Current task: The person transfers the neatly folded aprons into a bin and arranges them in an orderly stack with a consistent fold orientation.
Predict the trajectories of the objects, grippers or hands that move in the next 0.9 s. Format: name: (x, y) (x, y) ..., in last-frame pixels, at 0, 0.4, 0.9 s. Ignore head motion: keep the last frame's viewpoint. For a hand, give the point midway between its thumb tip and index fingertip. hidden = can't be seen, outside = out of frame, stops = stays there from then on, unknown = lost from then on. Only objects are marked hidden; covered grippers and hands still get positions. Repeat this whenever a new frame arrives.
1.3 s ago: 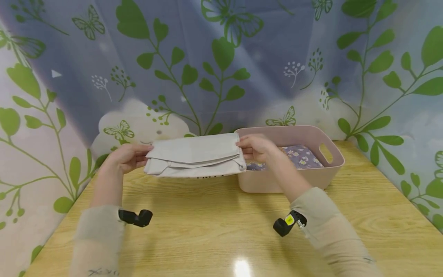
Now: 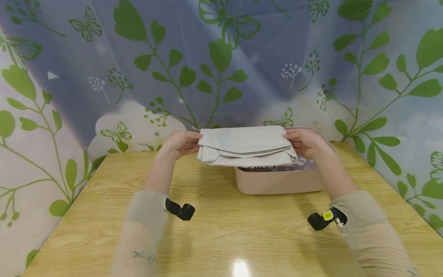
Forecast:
folded white apron: (246, 147) (263, 146) hidden
left hand: (204, 136) (218, 136) unknown
right hand: (280, 134) (292, 133) unknown

